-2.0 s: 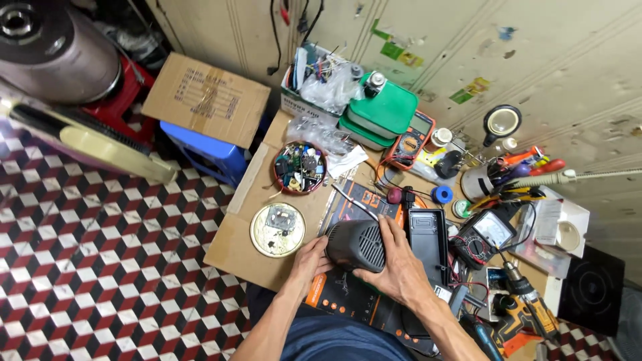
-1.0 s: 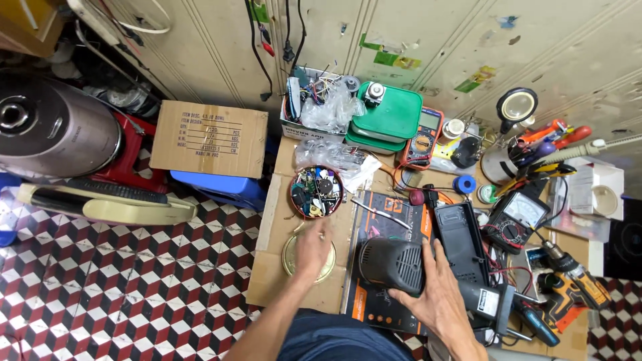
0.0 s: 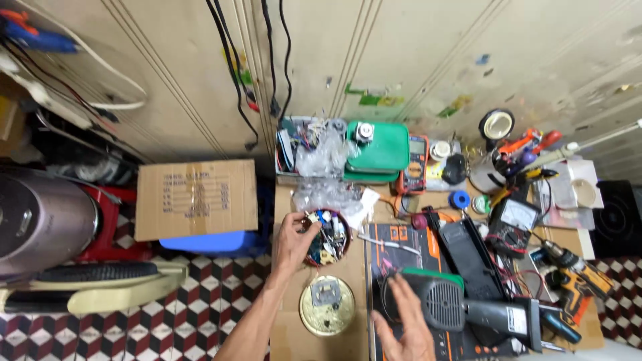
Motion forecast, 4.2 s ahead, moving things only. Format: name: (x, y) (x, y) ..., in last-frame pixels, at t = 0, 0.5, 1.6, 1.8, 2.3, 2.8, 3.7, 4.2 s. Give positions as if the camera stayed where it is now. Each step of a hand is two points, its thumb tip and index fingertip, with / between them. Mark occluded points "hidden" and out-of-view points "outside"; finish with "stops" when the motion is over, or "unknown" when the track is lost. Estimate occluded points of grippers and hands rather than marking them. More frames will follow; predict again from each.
brown rotary switch with wire stubs: (306, 222) (309, 148) stops
black rectangular component: hidden hidden (293, 254) (292, 257) (297, 247) (288, 133) (288, 142) (288, 142)
left hand: (317, 225)/(302, 216) (317, 156)/(306, 130) (292, 254)/(292, 235) (288, 255)/(297, 240) (305, 243)/(306, 243) (293, 150)/(289, 135) (318, 264)/(310, 248) (312, 271)/(306, 254)
right hand: (376, 314)/(395, 281) (359, 314)/(370, 281) (327, 266)/(328, 256) (332, 260)/(333, 257) (334, 259)/(335, 253) (335, 249)/(338, 249) (336, 258)/(341, 259) (348, 263)/(350, 267)

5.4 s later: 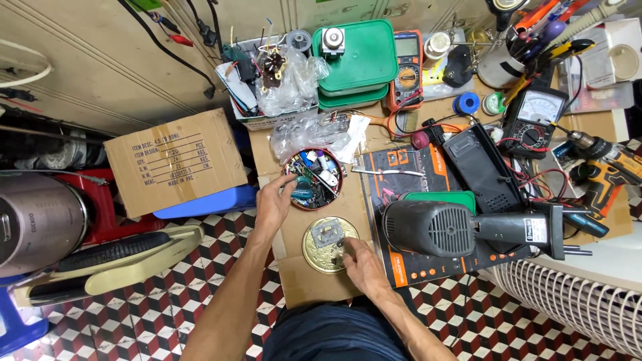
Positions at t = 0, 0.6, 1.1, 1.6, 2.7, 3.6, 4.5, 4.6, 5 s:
teal plastic ring part: hidden hidden (308, 184) (301, 181) (290, 178) (299, 190) (316, 183) stops
small black knob part: hidden hidden hidden hidden hidden hidden (327, 216) (325, 207) (311, 173)
left hand: (293, 183)/(292, 176) (308, 179)/(308, 171) (295, 181)/(294, 176) (291, 186)/(287, 180) (282, 188)/(280, 184) (295, 202)/(291, 200) (332, 224)/(331, 204) (336, 218)/(327, 204) (320, 187)/(310, 166)
right hand: (348, 257)/(348, 239) (360, 258)/(363, 263) (379, 264)/(374, 245) (370, 263)/(364, 248) (362, 262)/(357, 247) (307, 200)/(302, 184) (337, 219)/(331, 214) (342, 218)/(334, 217) (391, 237)/(378, 234)

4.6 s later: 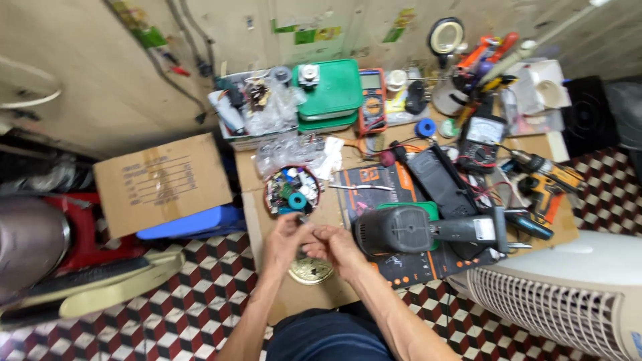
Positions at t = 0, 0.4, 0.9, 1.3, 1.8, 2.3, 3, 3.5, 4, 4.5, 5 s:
black flashlight with pink head: (392, 156) (392, 156) (392, 156) (392, 156) (385, 154) (390, 146) (331, 231) (329, 251) (326, 217) (323, 223) (320, 220)
small black knob part: (303, 220) (289, 188) hidden hidden hidden hidden hidden hidden hidden hidden hidden
left hand: (313, 228)/(305, 217) (297, 201)/(288, 182) (307, 218)/(288, 191) (308, 222)/(293, 195) (303, 224)/(283, 208) (292, 218)/(286, 209) (290, 216)/(286, 193) (288, 215)/(294, 187) (289, 211)/(288, 190) (289, 195)/(284, 177) (276, 205)/(276, 192)
right hand: (319, 231)/(311, 230) (362, 239)/(350, 239) (407, 209)/(411, 176) (426, 142)/(430, 125) (392, 160)/(380, 147) (392, 153)/(385, 141) (345, 218)/(327, 222) (330, 241)/(327, 238) (322, 214)/(326, 209) (316, 221)/(322, 215) (311, 221)/(320, 212)

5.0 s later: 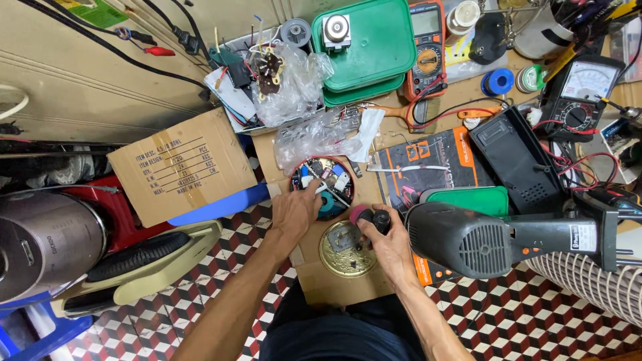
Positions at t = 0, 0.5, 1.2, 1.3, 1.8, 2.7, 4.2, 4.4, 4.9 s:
black flashlight with pink head: (370, 220) (370, 218) (373, 239) (374, 243) (375, 246) (381, 239) (367, 238) (361, 242) (361, 249)
small white and purple component: hidden hidden hidden hidden hidden (357, 165) (378, 124) stops
left hand: (318, 198)/(318, 182) (318, 206)/(321, 189) (320, 179)/(326, 159) (321, 182)/(320, 164) (328, 194)/(321, 174) (355, 170)/(347, 161) (305, 193)/(304, 177) (323, 214)/(318, 195) (328, 207)/(323, 195)
right hand: (360, 223)/(370, 208) (359, 230)/(376, 205) (366, 251)/(384, 225) (367, 255)/(384, 232) (365, 259)/(386, 234) (373, 251)/(393, 228) (359, 251)/(374, 226) (357, 260)/(368, 235) (355, 265)/(368, 241)

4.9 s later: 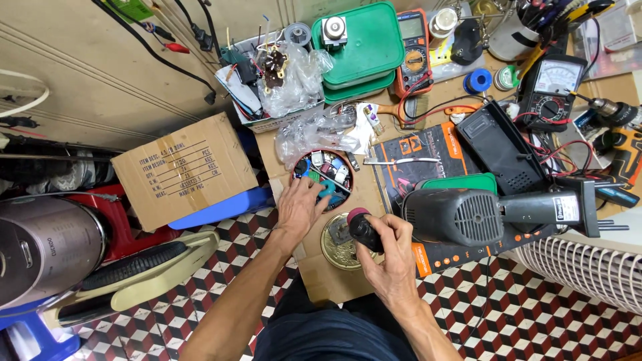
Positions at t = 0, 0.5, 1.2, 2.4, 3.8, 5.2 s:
black flashlight with pink head: (363, 229) (358, 231) (353, 232) (344, 229) (338, 236) (339, 237)
teal plastic ring part: (327, 189) (331, 163) (331, 163) hidden hidden hidden
left hand: (328, 199)/(323, 189) (323, 157)/(318, 142) (319, 184)/(315, 172) (311, 199)/(303, 190) (308, 171)/(303, 172) (293, 189)/(301, 167)
right hand: (359, 243)/(370, 217) (352, 244)/(366, 219) (349, 245)/(358, 219) (340, 242)/(350, 215) (334, 250)/(344, 223) (334, 251)/(344, 223)

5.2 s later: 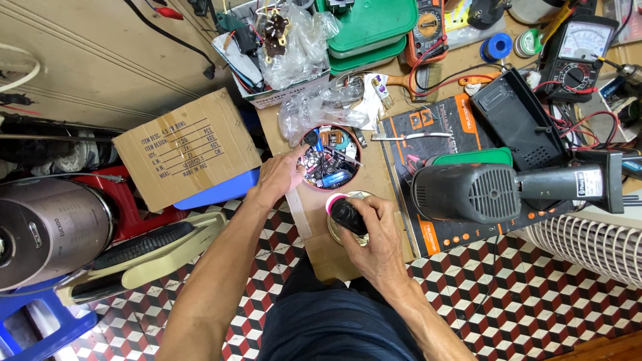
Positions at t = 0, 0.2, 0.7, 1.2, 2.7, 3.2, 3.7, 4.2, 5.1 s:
black flashlight with pink head: (345, 214) (346, 211) (350, 208) (350, 208) (348, 210) (354, 210) (360, 208) (368, 208) (380, 162)
left hand: (298, 167)/(306, 144) (300, 169)/(304, 144) (308, 173)/(301, 154) (317, 184)/(315, 176) (308, 171)/(305, 163) (303, 162)/(305, 149) (301, 160)/(294, 160) (305, 161)/(298, 163) (319, 172)/(326, 156)
right hand: (341, 228)/(350, 200) (343, 226)/(351, 196) (345, 222)/(358, 194) (345, 222)/(356, 194) (344, 221)/(353, 194) (346, 221)/(359, 194) (350, 220)/(363, 194) (359, 221)/(375, 194) (375, 168)/(391, 151)

